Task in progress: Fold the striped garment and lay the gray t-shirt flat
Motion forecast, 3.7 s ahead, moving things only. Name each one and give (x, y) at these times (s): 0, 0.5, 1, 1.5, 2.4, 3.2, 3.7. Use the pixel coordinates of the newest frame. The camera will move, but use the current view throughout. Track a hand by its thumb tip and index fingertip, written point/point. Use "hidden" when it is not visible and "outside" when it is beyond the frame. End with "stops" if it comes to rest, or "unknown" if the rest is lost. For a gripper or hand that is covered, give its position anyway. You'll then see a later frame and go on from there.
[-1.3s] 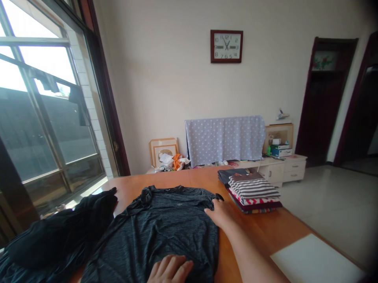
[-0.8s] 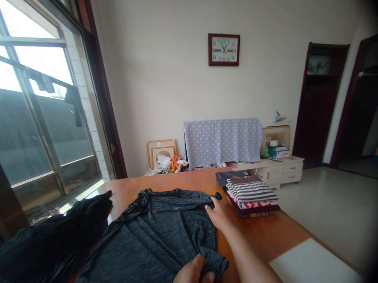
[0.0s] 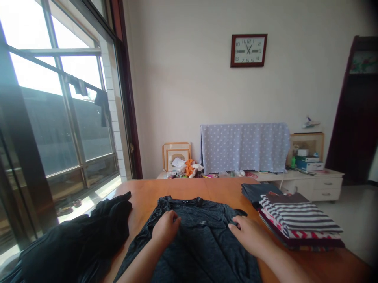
dark gray t-shirt: (194, 248) (190, 241) (189, 232) (190, 225) (192, 243) (196, 249) outside
left hand: (179, 218)/(177, 220) (168, 201)/(162, 203) (164, 196)/(164, 195) (161, 194)/(158, 190) outside/(119, 273) outside outside
right hand: (231, 224)/(232, 225) (210, 203)/(212, 200) (215, 194)/(214, 195) (214, 193)/(213, 187) (284, 272)/(276, 261) (301, 274)/(295, 261) outside

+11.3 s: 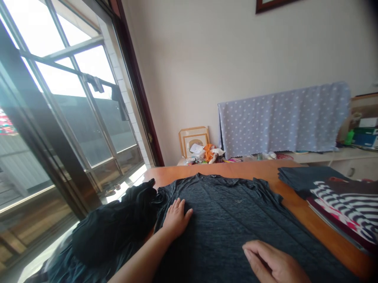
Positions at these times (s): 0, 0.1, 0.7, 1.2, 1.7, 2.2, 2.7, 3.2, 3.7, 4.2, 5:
dark gray t-shirt: (227, 228) (227, 232) (226, 240) (224, 240) (225, 250) (221, 278) outside outside outside outside outside
left hand: (191, 210)/(185, 202) (182, 209)/(179, 204) (156, 215)/(155, 219) (154, 214)/(156, 210) (162, 239)/(164, 238) outside outside outside outside outside outside

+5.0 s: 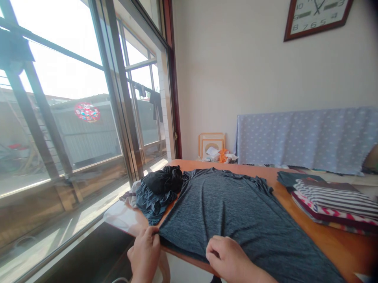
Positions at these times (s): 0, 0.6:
left hand: (154, 235)/(159, 232) (200, 242)/(205, 240)
right hand: (213, 255)/(212, 261) (267, 251)/(264, 254)

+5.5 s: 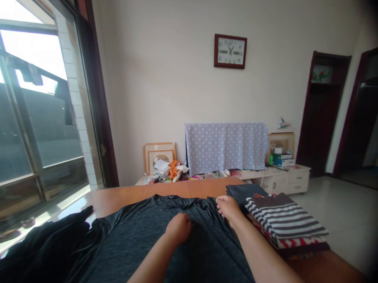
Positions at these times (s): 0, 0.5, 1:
left hand: (188, 223)/(189, 226) (186, 206)/(185, 206) (190, 199)/(185, 187)
right hand: (217, 201)/(215, 203) (207, 201)/(209, 199) (213, 194)/(215, 192)

